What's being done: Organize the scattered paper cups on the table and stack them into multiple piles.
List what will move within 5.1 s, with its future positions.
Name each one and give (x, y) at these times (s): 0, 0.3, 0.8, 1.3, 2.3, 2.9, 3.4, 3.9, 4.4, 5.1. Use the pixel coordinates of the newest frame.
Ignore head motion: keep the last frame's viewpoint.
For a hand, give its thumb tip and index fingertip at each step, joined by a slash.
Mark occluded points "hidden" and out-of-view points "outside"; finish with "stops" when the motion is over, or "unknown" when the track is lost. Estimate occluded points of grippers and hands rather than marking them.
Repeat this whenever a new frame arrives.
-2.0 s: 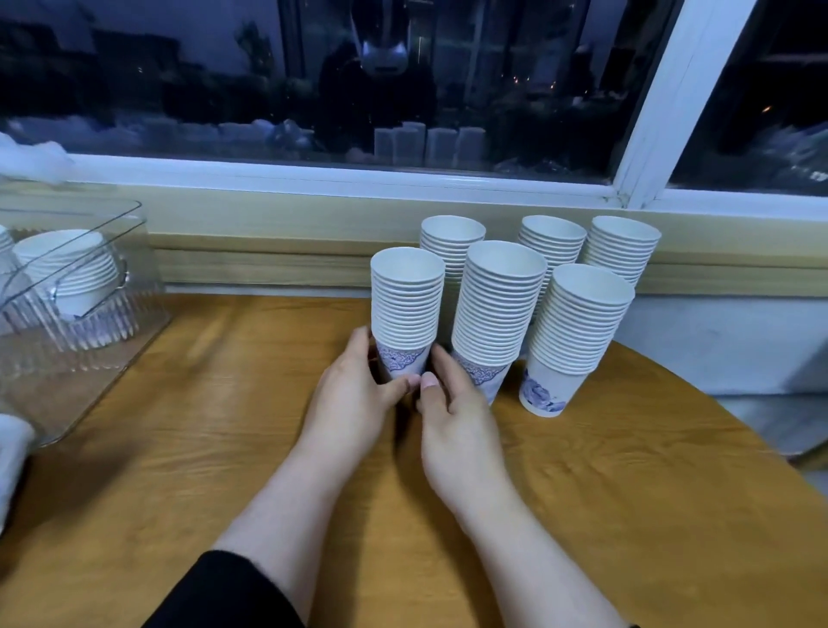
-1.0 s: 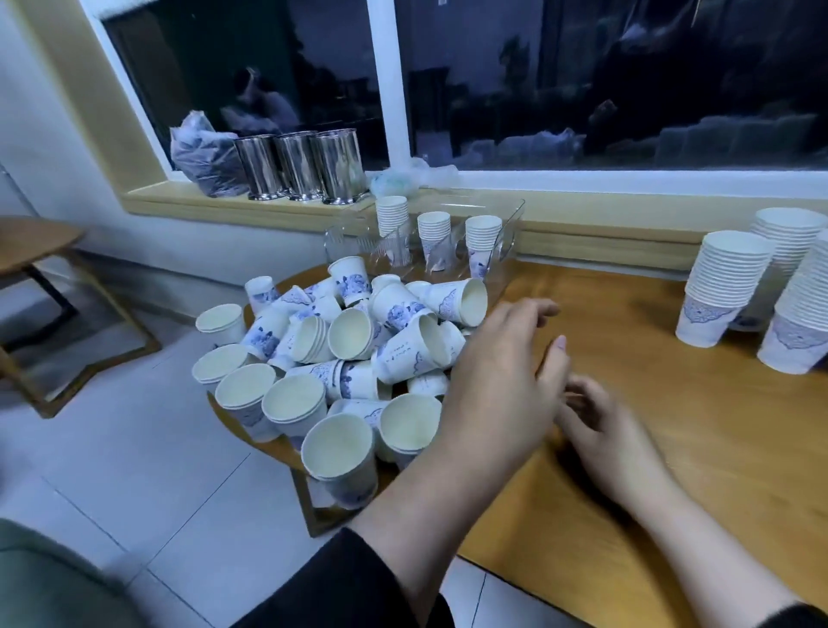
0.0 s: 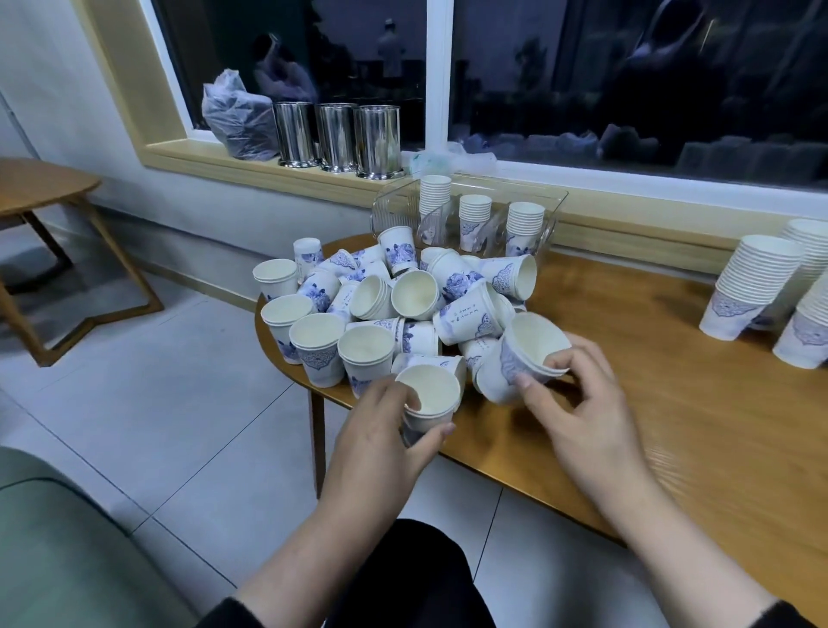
blue-patterned paper cup: (427, 403) (446, 407) (434, 414) (425, 415) (454, 395) (458, 392) (465, 384) (466, 388) (481, 380) (484, 381)
lace-patterned paper cup: (521, 357) (483, 336) hidden hidden hidden hidden hidden hidden hidden hidden
white and blue paper cup: (437, 368) (437, 368) (437, 368) (463, 376) hidden hidden hidden hidden hidden hidden
paper cup with lettering: (471, 315) (471, 315) (471, 315) (471, 315) (471, 315) (508, 271) hidden hidden hidden hidden
floral paper cup: (454, 276) (454, 276) (454, 276) (454, 276) (454, 276) (454, 276) (454, 276) (447, 282) (481, 239) hidden
left hand: (448, 429)/(416, 413) (481, 428)/(416, 355) (466, 424)/(412, 357) (452, 425)/(406, 359) (480, 402)/(428, 327) (482, 398)/(434, 326) (486, 388)/(431, 319) (487, 391)/(429, 319) (502, 384)/(446, 311) (507, 384)/(455, 312)
right hand: (515, 375)/(540, 378) (486, 361)/(508, 356) (485, 373)/(487, 392) (475, 376)/(489, 400) (490, 329)/(480, 320) (531, 278)/(536, 293) (485, 273)/(482, 266) (440, 271)/(420, 262) (511, 222)/(500, 208) (528, 272)/(517, 269)

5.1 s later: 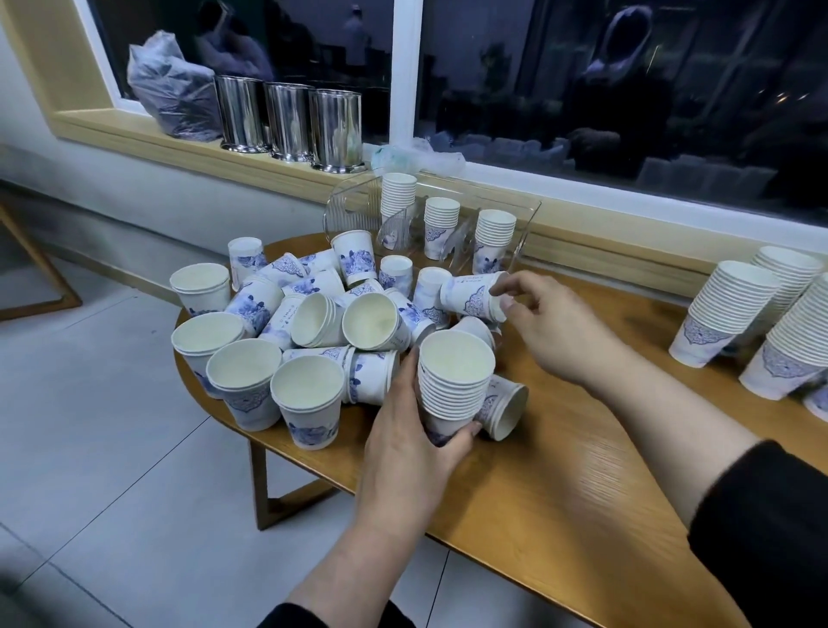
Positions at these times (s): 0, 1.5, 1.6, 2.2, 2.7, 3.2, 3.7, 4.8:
blue-patterned paper cup: (449, 414) (484, 419) (486, 419) (481, 418) (478, 416) (479, 416) (476, 416) (497, 408)
white and blue paper cup: hidden (603, 360) (602, 361) (506, 349) hidden hidden hidden hidden
blue-patterned paper cup: (501, 407) (501, 407) (501, 407) (501, 407) (510, 397) (543, 346) (494, 335) hidden
floral paper cup: (474, 331) (474, 331) (474, 331) (474, 331) (474, 331) (474, 331) (474, 331) (547, 301)
left hand: (479, 430)/(419, 345) (511, 438)/(467, 354) (511, 440)/(469, 357) (511, 437)/(464, 356) (508, 434)/(460, 353) (509, 434)/(461, 355) (508, 431)/(459, 352) (524, 427)/(484, 349)
right hand: (505, 296)/(491, 291) (591, 333)/(603, 316) (591, 333)/(596, 323) (535, 316)/(514, 304) (514, 369)/(518, 365) (581, 346)/(575, 330) (531, 333)/(506, 317) (579, 297)/(549, 273)

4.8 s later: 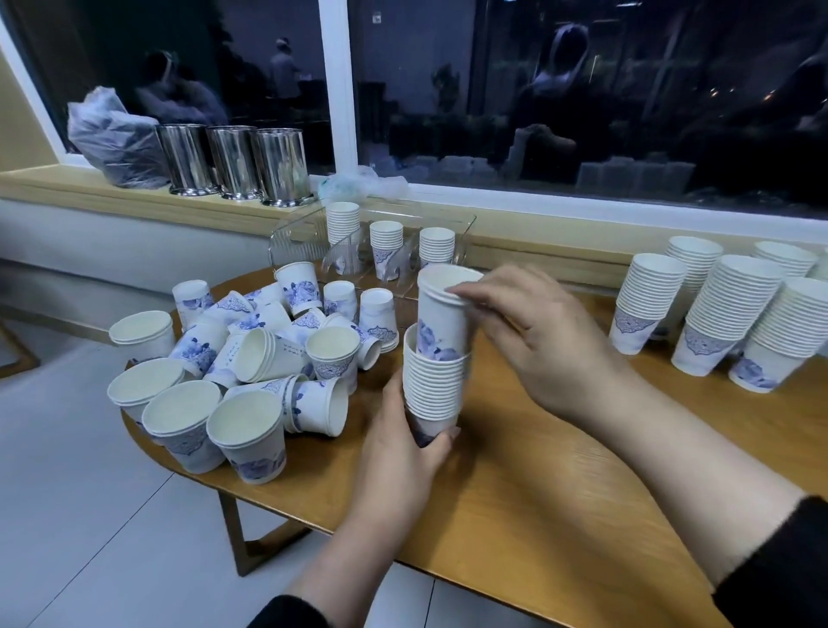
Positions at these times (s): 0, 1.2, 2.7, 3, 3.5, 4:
blue-patterned paper cup: (432, 418) (659, 358) hidden hidden hidden (650, 367)
floral paper cup: (250, 435) hidden (257, 434) (252, 430) (275, 428) (333, 423)
nested blue-patterned paper cups: (304, 404) hidden (299, 406) (295, 403) (326, 410) (405, 341)
left hand: (459, 433)/(413, 364) (654, 379)/(649, 320) (261, 444)/(243, 444) (254, 443)/(248, 455) (282, 455)/(267, 456) (363, 448)/(304, 370)
right hand: (474, 308)/(451, 288) (670, 364)/(691, 331) (295, 392)/(319, 427) (273, 384)/(290, 397) (319, 391)/(335, 401) (415, 335)/(417, 324)

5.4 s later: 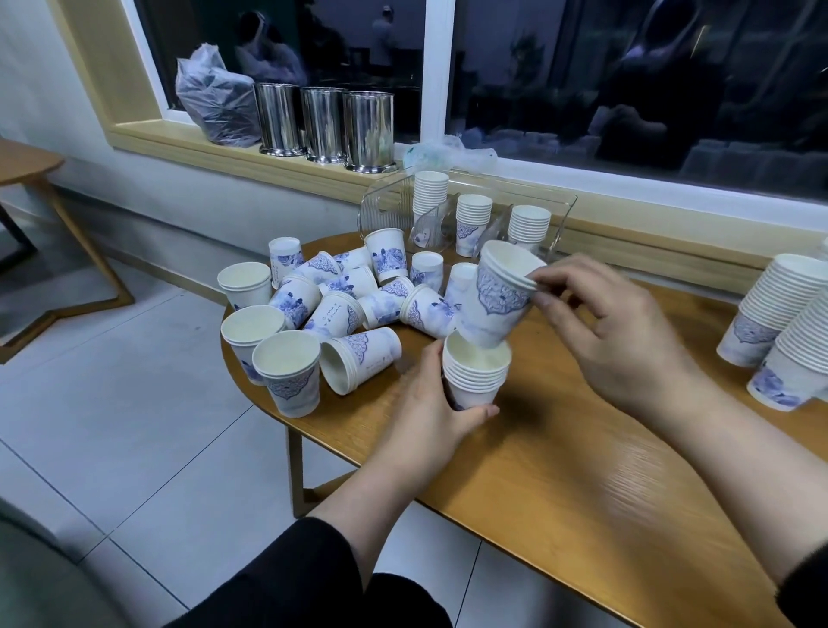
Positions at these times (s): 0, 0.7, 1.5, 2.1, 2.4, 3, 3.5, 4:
floral paper cup: (472, 388) (483, 393) (539, 405) (491, 401) (414, 375) (394, 352) (406, 352) (416, 355)
short stack of paper cups: (360, 359) (359, 358) (516, 262) hidden hidden hidden hidden hidden
lace-patterned paper cup: (428, 311) (428, 311) (428, 311) (428, 311) (428, 311) (431, 312) (482, 291) (435, 261)
left hand: (498, 410)/(459, 341) (363, 375)/(336, 355) (501, 275)/(489, 286) (511, 389)/(491, 332) (447, 364)/(401, 318) (425, 352)/(380, 312) (436, 354)/(390, 312) (437, 367)/(405, 308)
right hand: (538, 294)/(529, 282) (466, 385)/(506, 308) (524, 397)/(559, 332) (508, 408)/(509, 351) (485, 368)/(482, 340) (423, 337)/(438, 295) (475, 317)/(507, 289) (427, 302)/(447, 262)

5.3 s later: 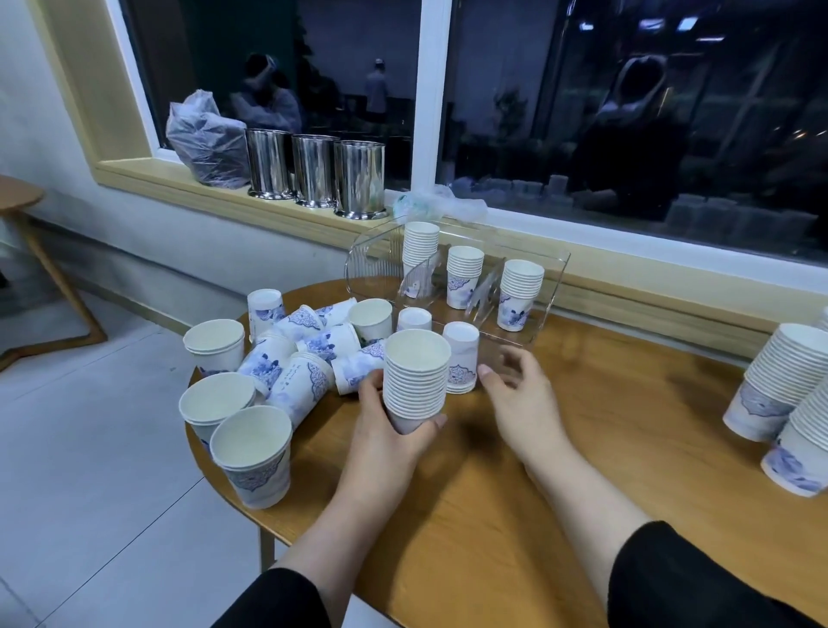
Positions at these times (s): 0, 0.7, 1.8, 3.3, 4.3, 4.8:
floral paper cup: (413, 407) (411, 409) (426, 415) (632, 475) outside outside
lace-patterned paper cup: (459, 356) (480, 341) hidden hidden hidden hidden
left hand: (442, 420)/(396, 372) (441, 418)/(396, 368) (448, 431)/(420, 366) (700, 380)/(640, 354) outside (745, 474)/(757, 449)
right hand: (478, 370)/(492, 350) (463, 345)/(494, 320) (436, 404)/(444, 366) (595, 461)/(641, 407) outside (775, 523)/(767, 523)

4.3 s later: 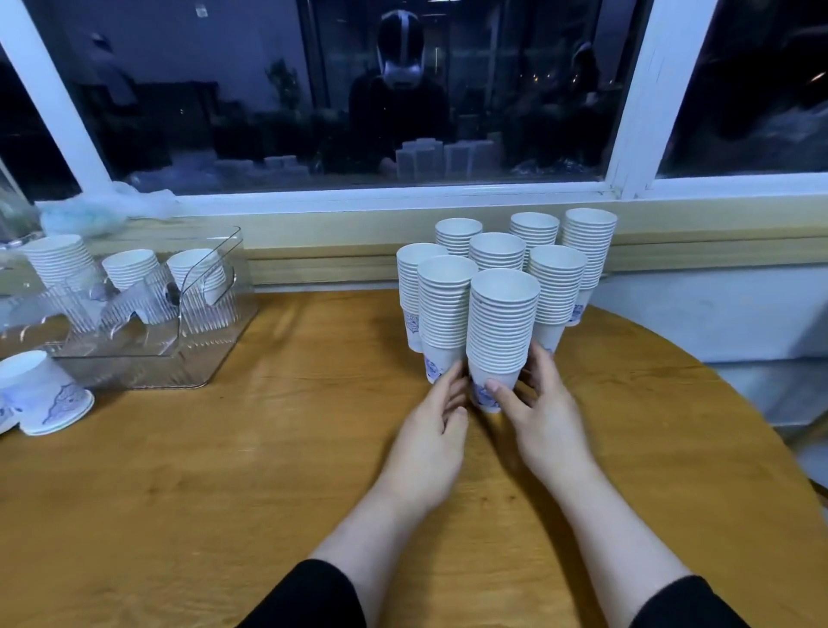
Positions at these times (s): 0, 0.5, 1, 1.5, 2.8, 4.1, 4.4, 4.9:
floral paper cup: (492, 386) (464, 395) hidden hidden hidden hidden hidden hidden
lace-patterned paper cup: outside outside outside outside outside (53, 476) (30, 473) outside
blue-patterned paper cup: (43, 392) (43, 392) (43, 392) (43, 392) (28, 381) (46, 401) (24, 411) outside
left hand: (454, 409)/(466, 358) (299, 414)/(317, 383) outside outside outside (77, 487)/outside (50, 485)/outside outside
right hand: (486, 386)/(512, 338) (358, 439)/(356, 442) outside outside outside (17, 435)/(87, 364) outside (11, 379)/outside

